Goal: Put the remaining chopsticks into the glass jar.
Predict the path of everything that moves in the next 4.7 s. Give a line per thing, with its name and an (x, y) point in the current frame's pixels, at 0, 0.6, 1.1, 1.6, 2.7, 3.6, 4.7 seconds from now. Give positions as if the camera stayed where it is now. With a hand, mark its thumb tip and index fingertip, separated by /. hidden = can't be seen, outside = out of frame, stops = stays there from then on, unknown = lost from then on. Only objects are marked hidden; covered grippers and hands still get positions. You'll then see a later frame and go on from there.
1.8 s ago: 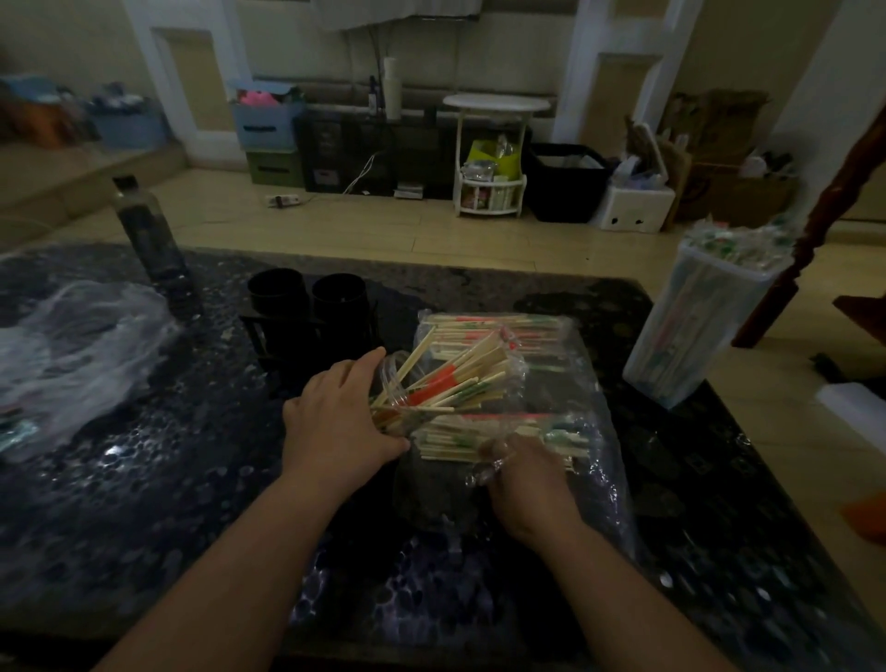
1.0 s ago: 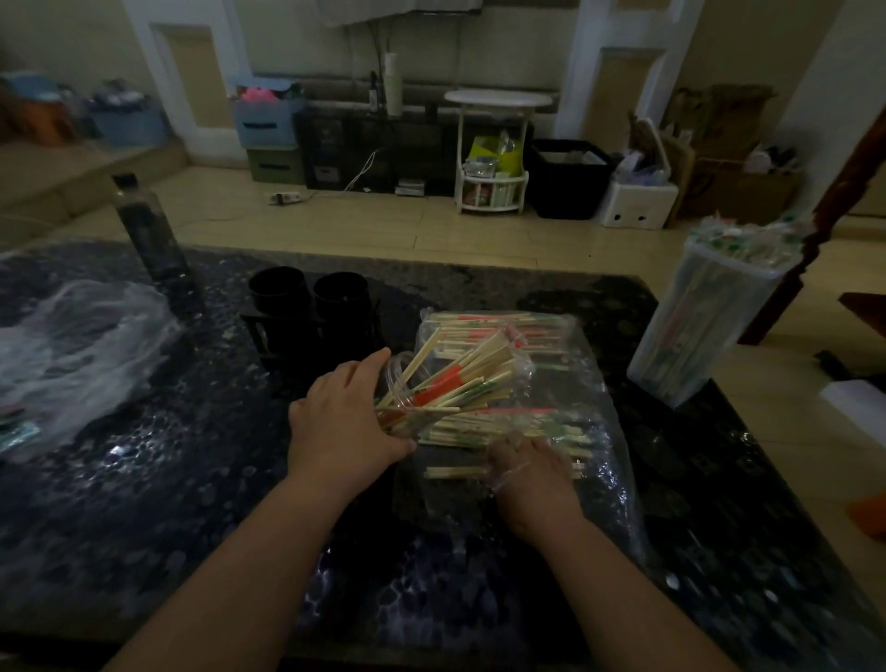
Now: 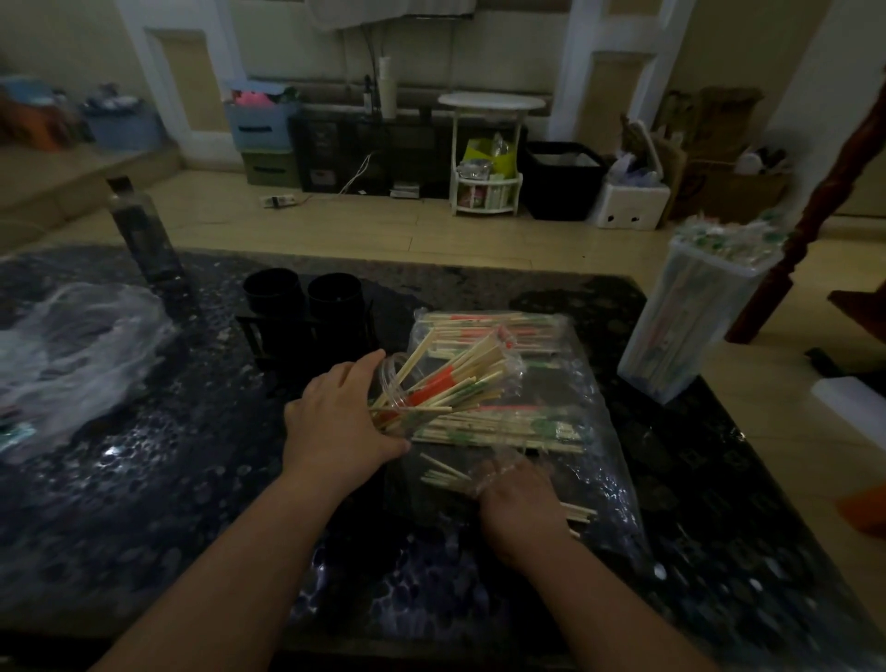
bunch of wooden chopsticks: (507, 497) (524, 492) (524, 385) (571, 352) (469, 384) (434, 373) hidden
right hand: (491, 514)/(493, 522) (479, 521)/(495, 495) (478, 379)/(503, 391) (551, 308)/(541, 318) (502, 337)/(508, 340) (522, 354)/(497, 364) (481, 426)/(481, 450)

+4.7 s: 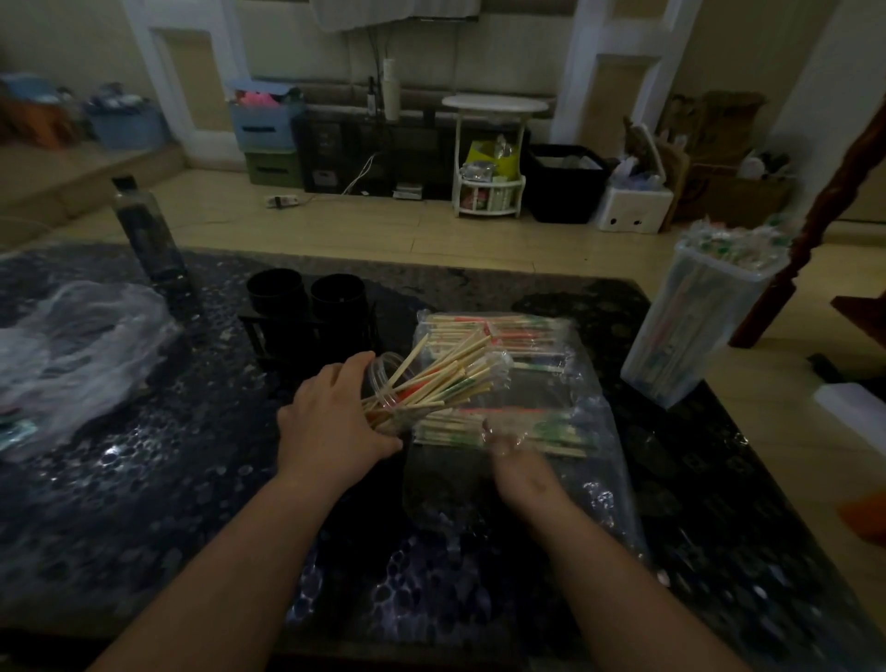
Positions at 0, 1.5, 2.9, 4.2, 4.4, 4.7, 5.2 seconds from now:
bunch of wooden chopsticks: hidden (500, 463) (512, 484) (553, 389) (582, 366) (565, 356) (528, 376)
left hand: (407, 439)/(369, 349) (412, 437)/(374, 347) (414, 438)/(374, 348) (406, 441)/(372, 357) (406, 441)/(374, 355) (411, 437)/(379, 353) (400, 444)/(388, 352)
right hand: (484, 429)/(484, 454) (478, 461)/(474, 448) (490, 481)/(483, 460) (534, 336)/(529, 355) (556, 320)/(541, 333) (548, 315)/(532, 349) (504, 339)/(526, 355)

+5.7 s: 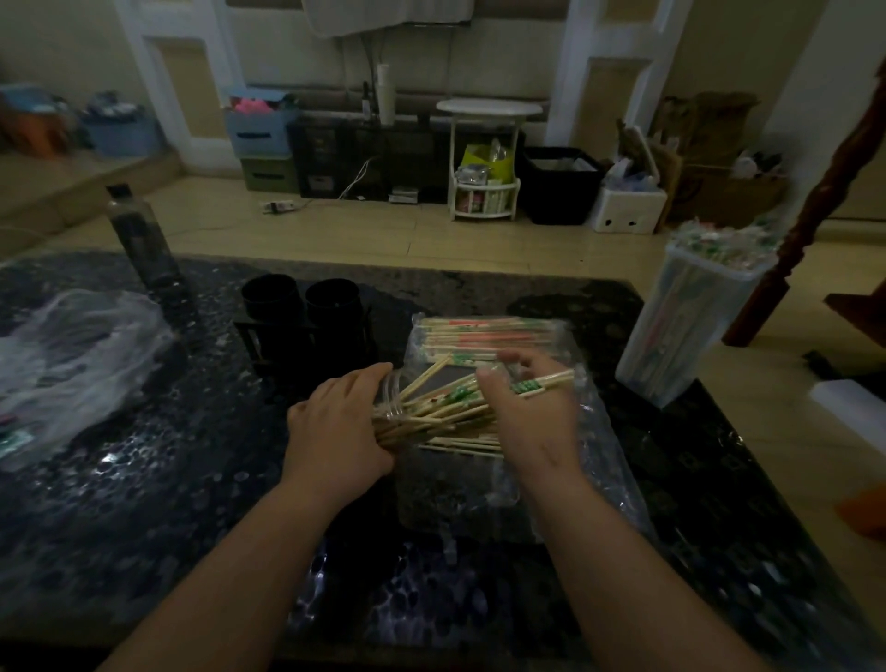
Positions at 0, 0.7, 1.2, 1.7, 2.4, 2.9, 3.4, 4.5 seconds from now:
bunch of wooden chopsticks: (478, 396) (443, 394) (428, 382) hidden hidden hidden hidden hidden
bunch of wooden chopsticks: hidden hidden hidden hidden (490, 456) (496, 470) (497, 486) (512, 488)
left hand: (396, 449)/(385, 357) (399, 448)/(382, 354) (402, 441)/(364, 350) stops
right hand: (476, 361)/(491, 353) (504, 353)/(500, 339) (504, 472)/(503, 488) (477, 473)/(463, 464) (479, 461)/(469, 439) (476, 464)/(476, 454) (466, 477)/(474, 463) (458, 514)/(479, 488)

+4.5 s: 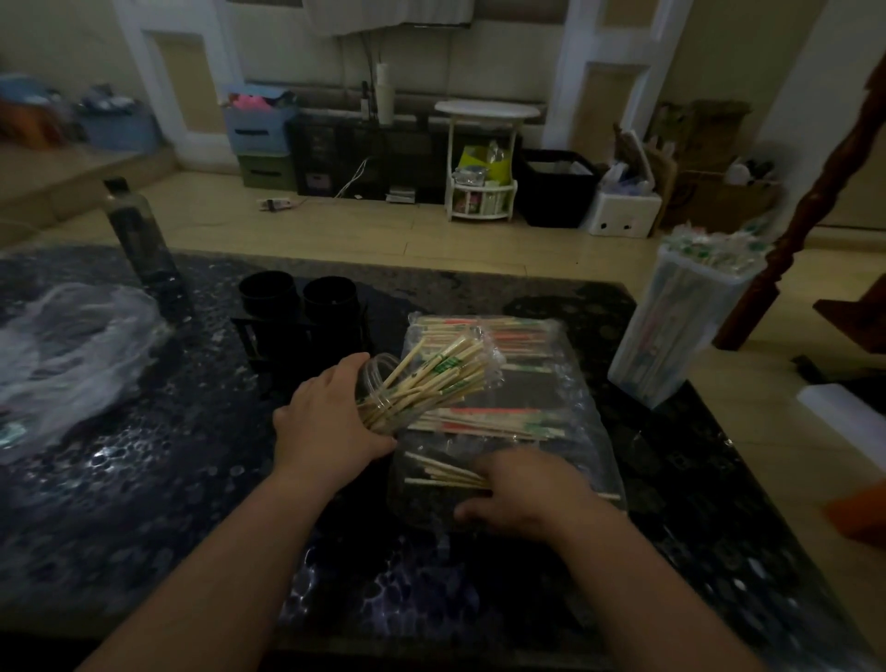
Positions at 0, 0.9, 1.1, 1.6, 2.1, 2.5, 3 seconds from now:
bunch of wooden chopsticks: (505, 484) (556, 386) (578, 366) (527, 362) (476, 388) (455, 390) (434, 396)
left hand: (401, 437)/(364, 350) (398, 441)/(364, 354) (396, 441)/(367, 353) (403, 444)/(386, 356) stops
right hand: (452, 509)/(473, 484) (517, 336)/(512, 344) (541, 316)/(516, 334) (499, 326)/(494, 346) (502, 355)/(499, 364) (532, 345)/(530, 335) (474, 365)/(468, 338)

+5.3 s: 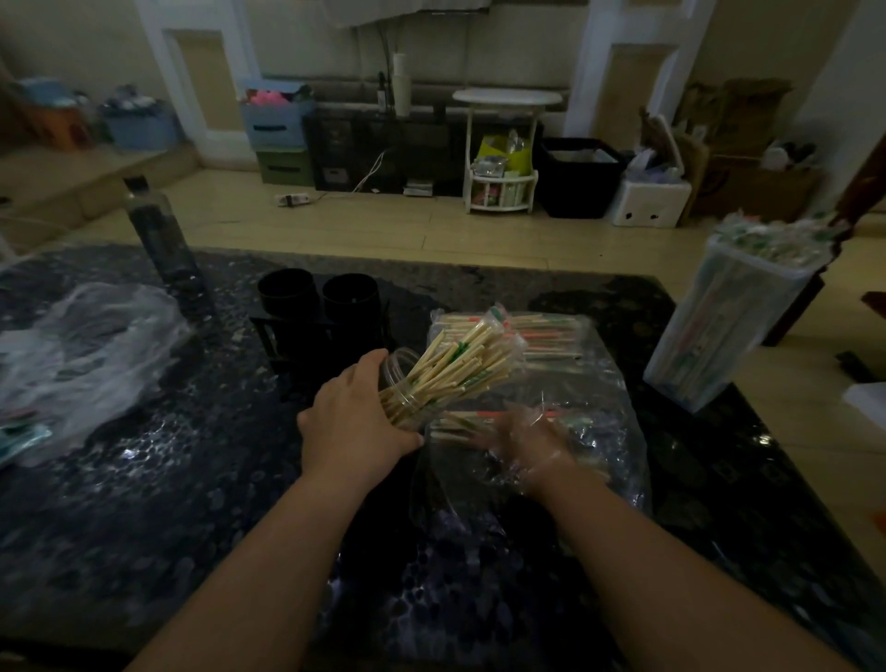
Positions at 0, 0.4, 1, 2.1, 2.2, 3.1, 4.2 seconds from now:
glass jar: (393, 396) (394, 397) (390, 406) (390, 413) (391, 414) (398, 418) (402, 418)
bunch of wooden chopsticks: (512, 443) (515, 456) (527, 483) (556, 428) (571, 414) (560, 388) (462, 402)
left hand: (429, 434)/(382, 346) (428, 438)/(383, 348) (424, 447)/(381, 354) (423, 448)/(383, 358) (420, 456)/(382, 355) (414, 459)/(398, 358) (431, 453)/(409, 358)
right hand: (492, 445)/(490, 447) (504, 466)/(499, 443) (488, 483)/(503, 469) (512, 395)/(533, 421) (534, 366)/(552, 394) (527, 355)/(533, 371) (504, 379)/(496, 350)

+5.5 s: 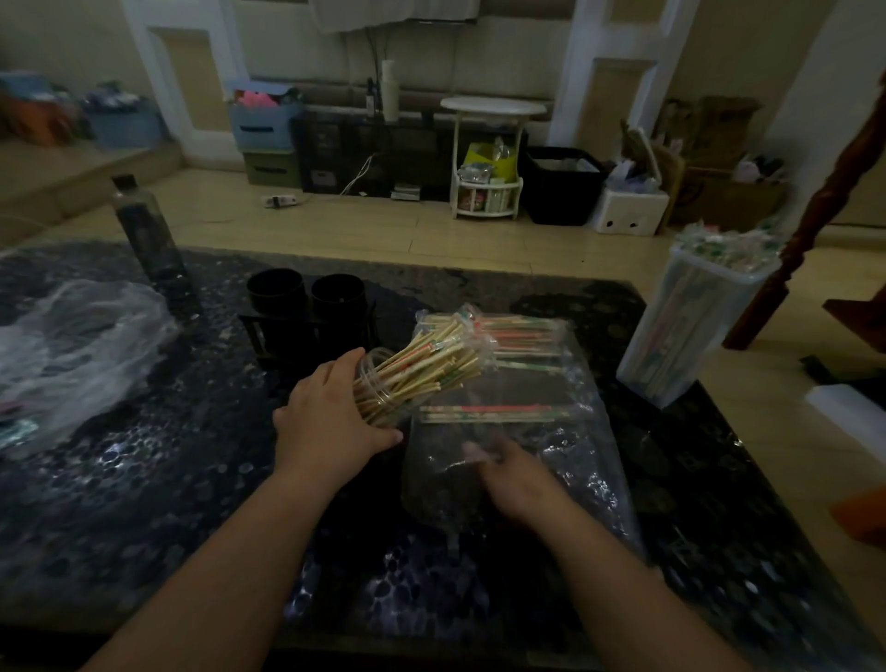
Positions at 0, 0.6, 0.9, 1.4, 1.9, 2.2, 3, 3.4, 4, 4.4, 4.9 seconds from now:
glass jar: (370, 395) (370, 384) (369, 385) (374, 392) (384, 403) (380, 407) (379, 410) (382, 410) (387, 408) (394, 412) (394, 409)
bunch of wrapped chopsticks: (496, 413) (495, 418) (493, 437) (514, 473) (510, 504) (506, 496) (521, 418) (532, 400) (537, 371) (499, 386) (473, 395)
left hand: (406, 431)/(358, 344) (407, 421)/(357, 340) (405, 421)/(357, 340) (411, 432)/(363, 345) (421, 443)/(378, 351) (417, 448)/(375, 357) (410, 449)/(378, 366) (397, 451)/(383, 364) (412, 444)/(390, 360) (410, 446)/(400, 361) (413, 443)/(399, 358)
right hand: (462, 446)/(479, 449) (475, 435)/(471, 406) (477, 443)/(469, 432) (489, 472)/(479, 447) (460, 497)/(469, 490) (485, 488)/(485, 470) (483, 409)/(505, 420) (504, 366)/(514, 380) (525, 339)/(507, 372) (491, 360)/(510, 349) (541, 341)/(543, 332)

